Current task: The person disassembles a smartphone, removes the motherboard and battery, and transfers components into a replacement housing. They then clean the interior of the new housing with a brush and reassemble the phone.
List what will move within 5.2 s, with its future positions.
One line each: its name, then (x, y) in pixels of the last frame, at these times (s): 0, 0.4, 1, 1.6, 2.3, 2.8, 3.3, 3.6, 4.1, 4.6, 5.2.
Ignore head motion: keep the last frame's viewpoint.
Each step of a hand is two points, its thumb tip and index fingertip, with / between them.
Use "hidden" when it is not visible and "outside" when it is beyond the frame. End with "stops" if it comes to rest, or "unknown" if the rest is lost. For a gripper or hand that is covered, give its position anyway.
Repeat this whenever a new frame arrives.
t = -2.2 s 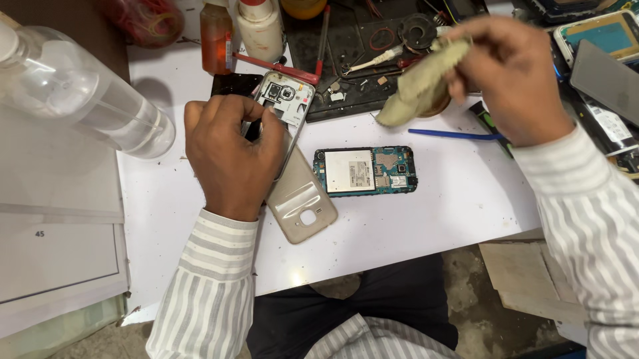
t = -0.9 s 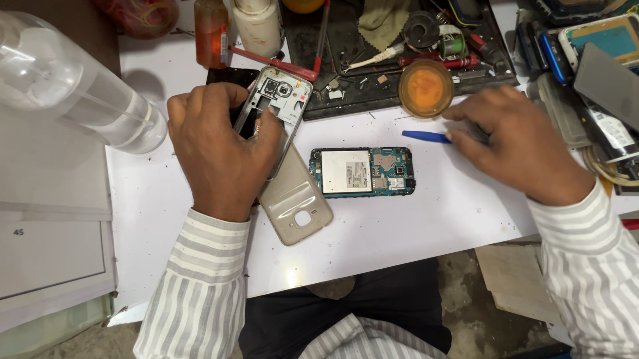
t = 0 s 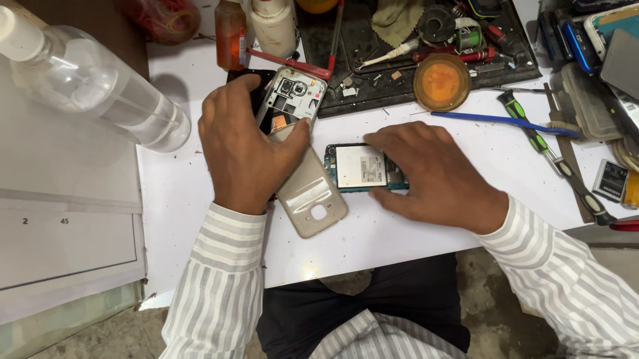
silver-white phone midframe housing: (286, 115) (283, 117) (335, 120) (355, 100) (365, 93) (360, 137) (312, 126) (311, 124) (374, 118) (475, 113) (457, 149)
phone chassis with teal motherboard: (374, 167) (376, 161) (381, 160) (381, 160) (381, 160) (381, 160) (376, 160) (374, 180) (378, 184) (381, 172) (361, 153)
beige phone back cover: (307, 187) (307, 187) (307, 187) (291, 178) (203, 193) (196, 190) stops
left hand: (304, 125)/(260, 82) (300, 142)/(258, 81) (341, 158)/(314, 83) (286, 195)/(266, 217) (176, 210)/(165, 215) (337, 119)/(325, 112) (290, 102)/(295, 113) (289, 102)/(294, 112) (357, 124)/(348, 124) (383, 203)/(360, 154) (353, 134)/(343, 142)
right hand: (375, 194)/(367, 138) (383, 161)/(386, 126) (392, 94)/(376, 96) (416, 77)/(412, 96) (423, 68)/(417, 89) (404, 93)/(391, 102) (380, 179)/(367, 113) (384, 201)/(363, 149) (411, 115)/(402, 109) (504, 105)/(504, 92) (470, 133)/(464, 121)

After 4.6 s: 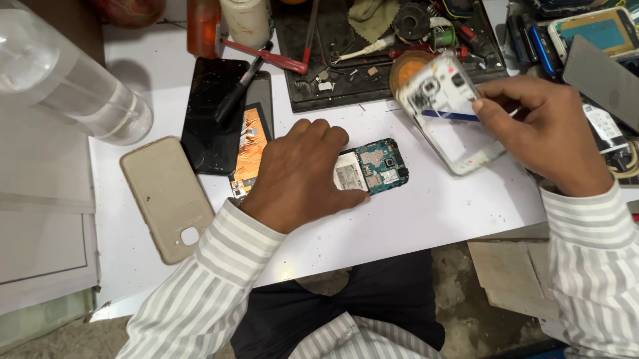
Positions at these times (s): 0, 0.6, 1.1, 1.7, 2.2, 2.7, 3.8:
silver-white phone midframe housing: (451, 114) (433, 148) (388, 172) (388, 172) (388, 172) (388, 172) (410, 145)
phone chassis with teal motherboard: (359, 171) (339, 150) (287, 86) (297, 100) (284, 101) (280, 103) (315, 138)
round tin of orange flux: (412, 73) (412, 73) (412, 73) (428, 87) (458, 119) (460, 107) (460, 107)
left hand: (361, 202)/(339, 151) (332, 131)/(322, 138) (274, 98)/(268, 76) (294, 118)/(287, 73) (275, 112)/(278, 78) (268, 118)/(281, 70) (308, 122)/(309, 111)
right hand: (478, 107)/(478, 94) (446, 134)/(441, 122) (397, 145)/(398, 129) (410, 122)/(442, 57) (454, 147)/(475, 84) (417, 92)/(430, 69) (417, 181)/(427, 120)

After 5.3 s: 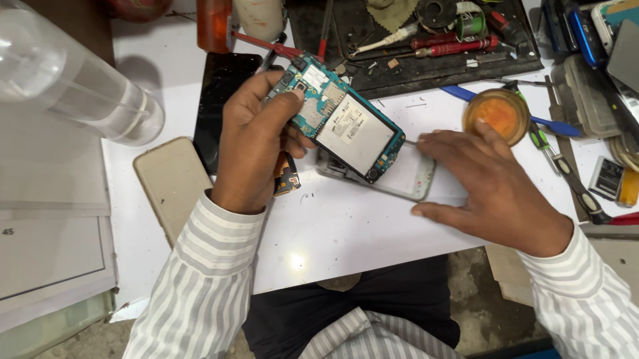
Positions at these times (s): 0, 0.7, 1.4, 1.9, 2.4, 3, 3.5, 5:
silver-white phone midframe housing: (384, 172) (374, 180) (374, 180) (374, 180) (374, 180) (374, 180) (367, 169) (389, 173)
phone chassis with teal motherboard: (337, 119) (371, 132) (385, 135) (385, 140) (408, 118) (394, 116) (445, 103) (506, 93)
left hand: (295, 92)/(305, 84) (334, 128)/(338, 85) (354, 170)/(349, 72) (359, 169)/(353, 70) (343, 124)/(342, 126) (337, 118)/(335, 124) (348, 143)/(331, 100) (336, 158)/(343, 156)
right hand: (420, 213)/(425, 144) (396, 191)/(415, 115) (415, 191)/(435, 123) (420, 196)/(435, 133) (479, 110)/(439, 129) (403, 173)/(436, 101) (479, 132)/(444, 104) (585, 106)/(489, 86)

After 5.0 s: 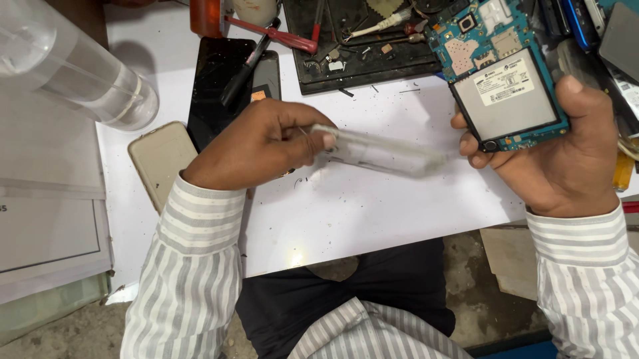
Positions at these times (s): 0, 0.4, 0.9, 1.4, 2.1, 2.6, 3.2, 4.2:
silver-white phone midframe housing: (379, 152) (374, 168) (371, 168) (365, 166) (347, 140) (361, 78) (369, 48) (364, 46)
phone chassis with teal motherboard: (496, 75) (465, 91) (431, 119) (418, 129) (399, 123) stops
left hand: (330, 141)/(337, 140) (327, 168)/(339, 151) (322, 133)/(310, 118) (317, 132)/(308, 131) (309, 95)/(303, 98) (288, 64)/(287, 56) (306, 81)/(304, 45) (323, 92)/(316, 64)
right hand: (572, 85)/(482, 70) (519, 106)/(454, 96) (442, 154)/(457, 115) (427, 169)/(447, 126) (358, 113)/(356, 96) (361, 108)/(358, 95) outside (363, 97)/(364, 92)

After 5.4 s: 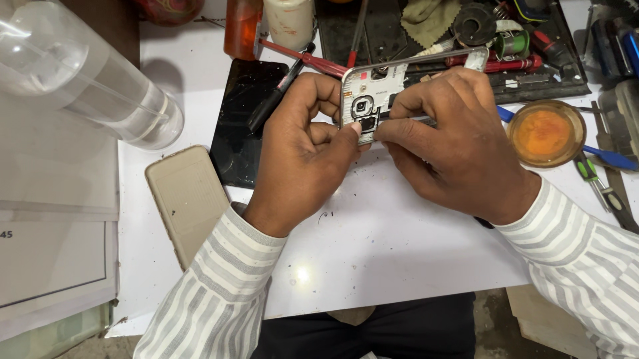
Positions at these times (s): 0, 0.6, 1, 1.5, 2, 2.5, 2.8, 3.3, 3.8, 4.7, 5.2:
silver-white phone midframe housing: (409, 92) (404, 95) (379, 105) (383, 105) (400, 98) (391, 105) (390, 95) (401, 97) (410, 78) (406, 86) (407, 88)
left hand: (355, 127)/(350, 99) (355, 130)/(345, 104) (333, 124)/(329, 75) (344, 132)/(338, 55) (356, 136)/(358, 47) (353, 144)/(358, 63) (353, 134)/(351, 62) (364, 138)/(372, 67) (360, 129)/(364, 50) (362, 132)/(364, 51) (361, 134)/(363, 56)
right hand: (389, 142)/(380, 133) (390, 142)/(383, 135) (383, 143)/(389, 129) (390, 156)/(391, 139) (390, 157)/(385, 144) (387, 155)/(384, 150) (384, 151)/(379, 138) (393, 143)/(401, 134) (403, 132)/(403, 115) (390, 142)/(389, 130) (391, 142)/(398, 131)

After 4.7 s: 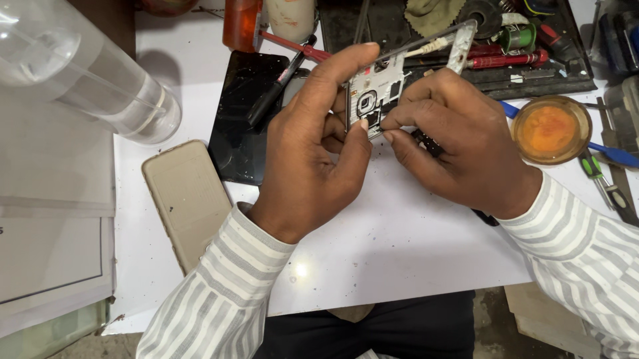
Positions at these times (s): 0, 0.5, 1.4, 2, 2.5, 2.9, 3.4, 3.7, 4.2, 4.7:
silver-white phone midframe housing: (409, 78) (411, 80) (376, 61) (372, 58) (371, 57) (374, 59) (359, 56) (362, 58) (402, 65) (414, 63)
tiny black side button: hidden hidden (383, 166) (381, 157) (408, 137) (387, 158) (366, 179) (371, 176) (398, 108) (390, 110)
left hand: (364, 125)/(368, 41) (363, 127)/(366, 46) (337, 107)/(317, 26) (334, 107)/(312, 19) (334, 102)/(310, 20) (336, 104)/(313, 22) (324, 98)/(295, 30) (326, 100)/(298, 24) (347, 111)/(337, 51) (358, 113)/(348, 82)
right hand: (392, 137)/(391, 124) (393, 137)/(401, 125) (390, 162)/(380, 149) (392, 167)/(393, 159) (430, 131)/(402, 131) (420, 133)/(401, 132) (380, 182)/(372, 172) (383, 178)/(384, 170) (411, 109)/(410, 103) (405, 107)/(401, 99)

